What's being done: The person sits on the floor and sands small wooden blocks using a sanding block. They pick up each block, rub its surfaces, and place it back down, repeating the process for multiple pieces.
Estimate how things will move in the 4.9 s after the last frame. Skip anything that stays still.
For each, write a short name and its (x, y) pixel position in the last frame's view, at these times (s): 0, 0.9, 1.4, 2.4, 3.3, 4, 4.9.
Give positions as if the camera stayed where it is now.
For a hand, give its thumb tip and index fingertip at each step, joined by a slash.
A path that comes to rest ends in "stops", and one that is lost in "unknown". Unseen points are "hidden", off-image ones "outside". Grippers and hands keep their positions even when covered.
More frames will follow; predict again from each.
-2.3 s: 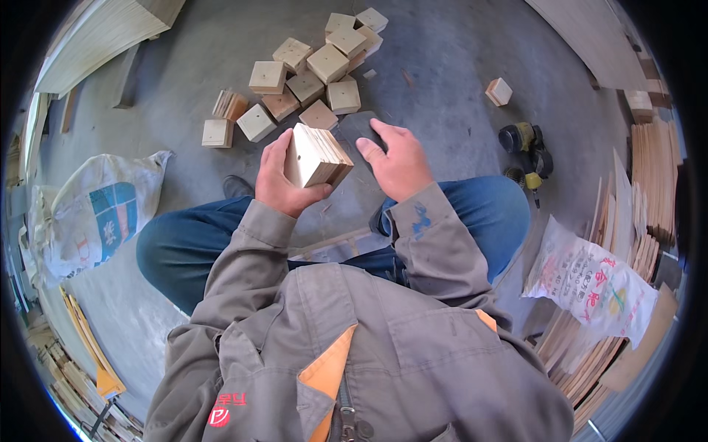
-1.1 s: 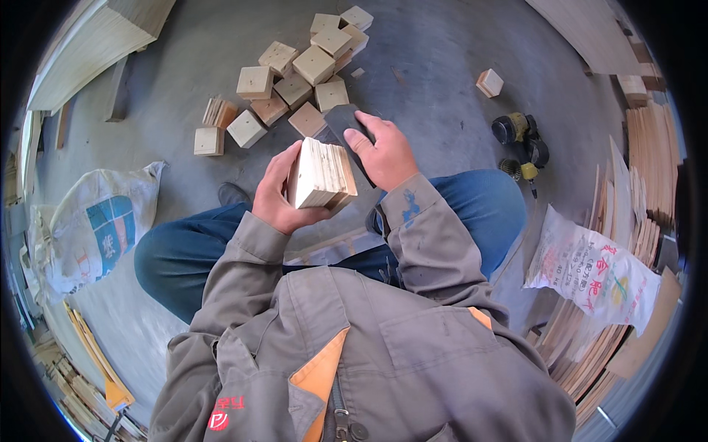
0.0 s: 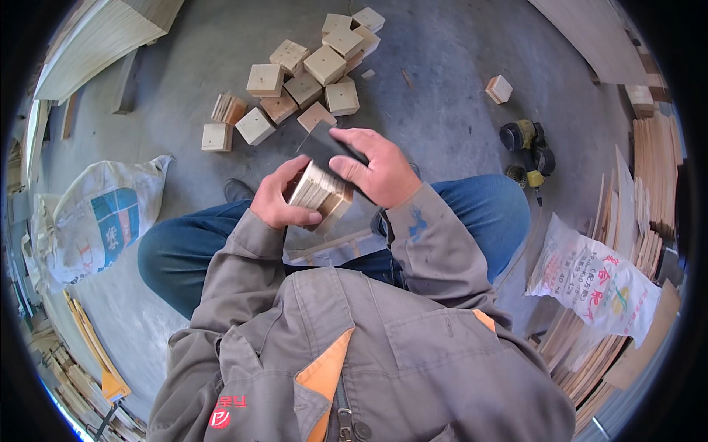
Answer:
layered wooden block: (320, 196) (302, 156) (302, 161) (311, 166) (275, 150) (297, 159) (315, 168)
dark sanding block: (330, 152) (354, 151) (348, 152) (344, 142) (360, 143) (339, 147) (349, 142)
left hand: (313, 219)/(315, 165) (275, 161)/(286, 139) (293, 166)/(292, 148) (301, 167)/(299, 154) (253, 157)/(271, 132) (288, 166)/(298, 139) (316, 187)/(304, 148)
right hand: (335, 163)/(337, 134) (371, 131)/(348, 129) (363, 129)/(348, 129) (348, 130)/(349, 114) (367, 125)/(361, 116) (345, 132)/(345, 119) (356, 128)/(351, 117)

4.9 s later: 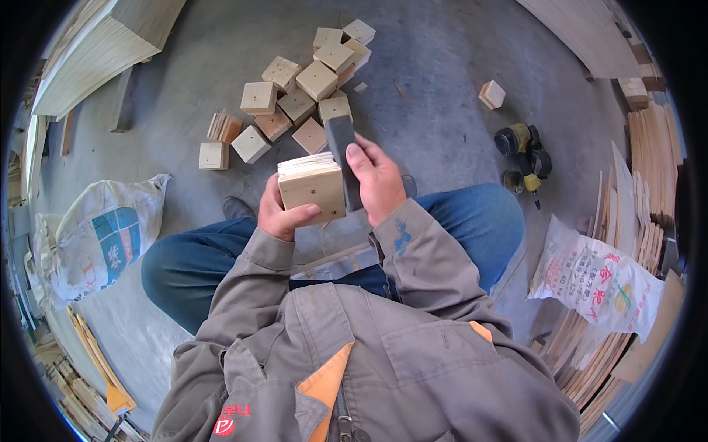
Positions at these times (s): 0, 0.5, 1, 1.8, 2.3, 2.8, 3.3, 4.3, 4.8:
layered wooden block: (311, 188) (304, 178) (290, 172) (307, 181) (251, 165) (262, 163) (143, 160) (238, 289) (271, 313)
dark sanding block: (344, 161) (343, 169) (347, 169) (343, 167) (342, 178) (342, 178) (356, 167) (368, 163) (386, 170)
left hand: (313, 207)/(300, 167) (314, 211)/(283, 158) (300, 206)/(271, 153) (304, 206)/(283, 157) (231, 174)/(243, 160) (229, 170)/(259, 163) (121, 186)/(137, 166) (239, 298)/(230, 296) (270, 316)/(265, 315)
right hand: (350, 147)/(345, 136) (351, 148)/(340, 141) (353, 152)/(345, 140) (352, 147)/(342, 139) (343, 163)/(338, 155) (341, 163)/(341, 153) (356, 146)/(357, 138) (363, 148)/(369, 143) (377, 154)/(385, 150)

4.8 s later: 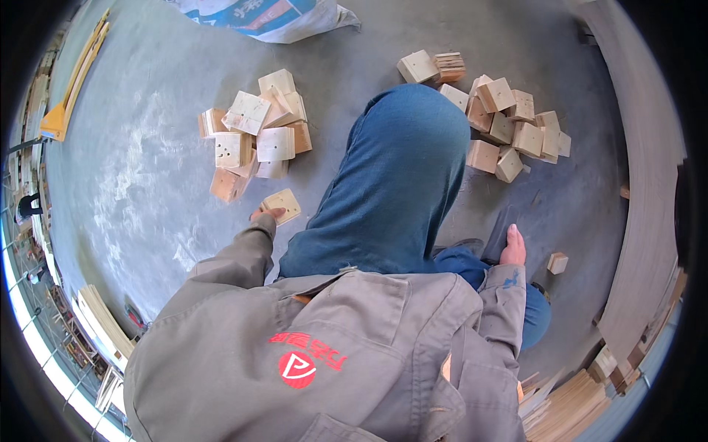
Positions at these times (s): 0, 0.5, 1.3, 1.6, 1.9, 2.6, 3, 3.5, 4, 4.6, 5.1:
layered wooden block: (281, 207) (271, 195) hidden hidden hidden hidden hidden hidden hidden hidden hidden
dark sanding block: (500, 235) (493, 233) (501, 218) (508, 221) (518, 224) (524, 226) (529, 229) (527, 229) (527, 250) (527, 257) (517, 225)
layered wooden block: (496, 95) (496, 95) (496, 95) (496, 95) (496, 95) (495, 93) (480, 96) (524, 144) (508, 212) (512, 214) (503, 191)
left hand: (283, 210)/(276, 203) (264, 196)/(251, 189) (277, 123)/(269, 113) (360, 1)/outside (484, 47)/(467, 5) (493, 109)/(481, 69) (478, 101)/(462, 79) (515, 132)/(504, 135) (493, 204)/(495, 202) (509, 185)/(514, 196) (497, 175)/(505, 188)
right hand: (512, 225)/(511, 224) (502, 222)/(501, 223) (513, 213)/(512, 209) (522, 218)/(521, 210) (529, 222)/(529, 213) (529, 231)/(526, 223) (535, 234)/(530, 225) (539, 229)/(537, 220) (538, 253)/(550, 236) (539, 257)/(547, 245) (500, 237)/(529, 223)

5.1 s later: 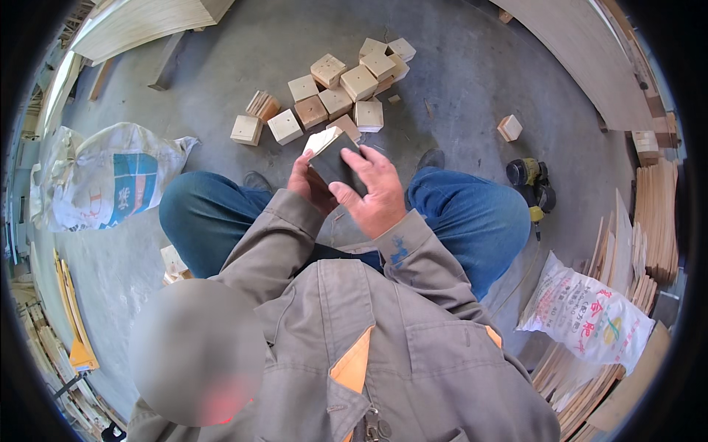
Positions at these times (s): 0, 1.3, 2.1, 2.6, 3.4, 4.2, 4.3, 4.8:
dark sanding block: (338, 166) (361, 143) (382, 154) (349, 149) (368, 166) (390, 166) (383, 163) (382, 165)
layered wooden block: (327, 151) (335, 174) (330, 161) (320, 159) (331, 170) (329, 163) (326, 163) (320, 156)
left hand: (308, 149)/(337, 145) (313, 162)/(335, 162) (299, 154)/(332, 159) (293, 155)/(322, 151) (313, 170)/(329, 154) (298, 159)/(325, 143) (297, 160)/(322, 144) (281, 150)/(318, 139)
right hand: (337, 188)/(348, 151) (353, 159)/(369, 132) (380, 145)/(391, 134) (347, 168)/(361, 140) (372, 157)/(375, 143) (389, 154)/(391, 145) (385, 150)/(385, 139) (380, 158)/(388, 144)

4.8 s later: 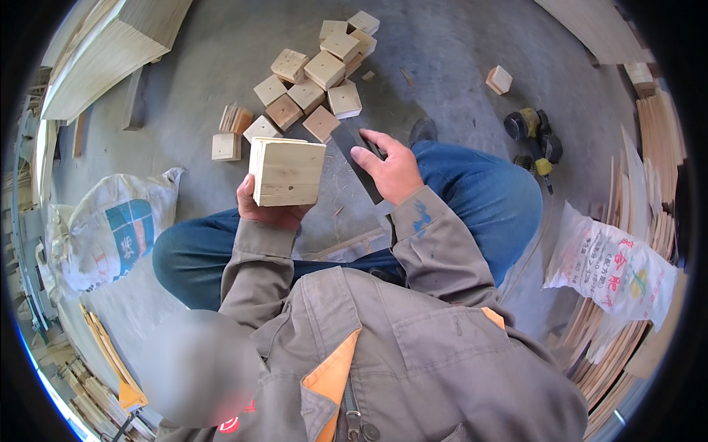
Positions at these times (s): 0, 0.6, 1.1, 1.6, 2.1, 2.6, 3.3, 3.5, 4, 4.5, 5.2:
dark sanding block: (360, 159) (355, 150) (348, 151) (340, 159) (346, 157) (350, 152) (345, 157) (341, 159) (341, 161) (324, 162) (311, 182)
layered wooden block: (287, 171) (290, 171) (282, 169) (278, 169) (276, 170) (287, 160) (311, 160) (311, 164) (300, 168) (292, 170) (276, 168)
left hand: (246, 176)/(284, 149) (248, 171)/(289, 151) (250, 168)/(294, 150) (251, 170)/(299, 155) (248, 170)/(298, 156) (262, 175)/(289, 159) (282, 170)/(296, 157) (281, 173)/(298, 162) (273, 173)/(297, 160) (284, 173)/(297, 162) (275, 172)/(280, 162)
right hand: (355, 153)/(362, 133) (350, 147)/(360, 123) (347, 145)/(353, 122) (337, 149)/(342, 127) (343, 146)/(351, 130) (349, 140)/(356, 124) (345, 142)/(343, 133) (345, 143)/(339, 137) (342, 145)/(342, 135) (323, 168)/(334, 136) (314, 189)/(323, 158)

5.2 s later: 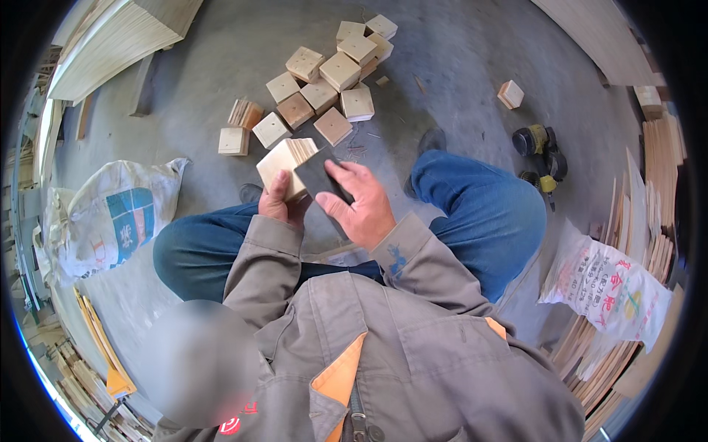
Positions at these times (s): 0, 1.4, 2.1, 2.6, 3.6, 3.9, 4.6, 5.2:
dark sanding block: (324, 186) (357, 169) (347, 169) (349, 167) (361, 162) (369, 154) (367, 153) (363, 166)
layered wooden block: (287, 168) (305, 168) (309, 172) (308, 169) (310, 164) (319, 171) (325, 176) (319, 179)
left hand: (286, 172)/(291, 162) (287, 168)/(301, 164) (294, 171)/(309, 166) (291, 169)/(306, 163) (286, 172)/(301, 162) (299, 177)/(311, 163) (308, 182)/(323, 167) (301, 176)/(314, 168)
right hand: (326, 194)/(337, 162) (346, 164)/(360, 137) (339, 173)/(352, 146) (341, 172)/(354, 144) (364, 148)/(361, 137) (378, 139)/(371, 134) (367, 142)/(375, 126) (362, 155)/(365, 142)

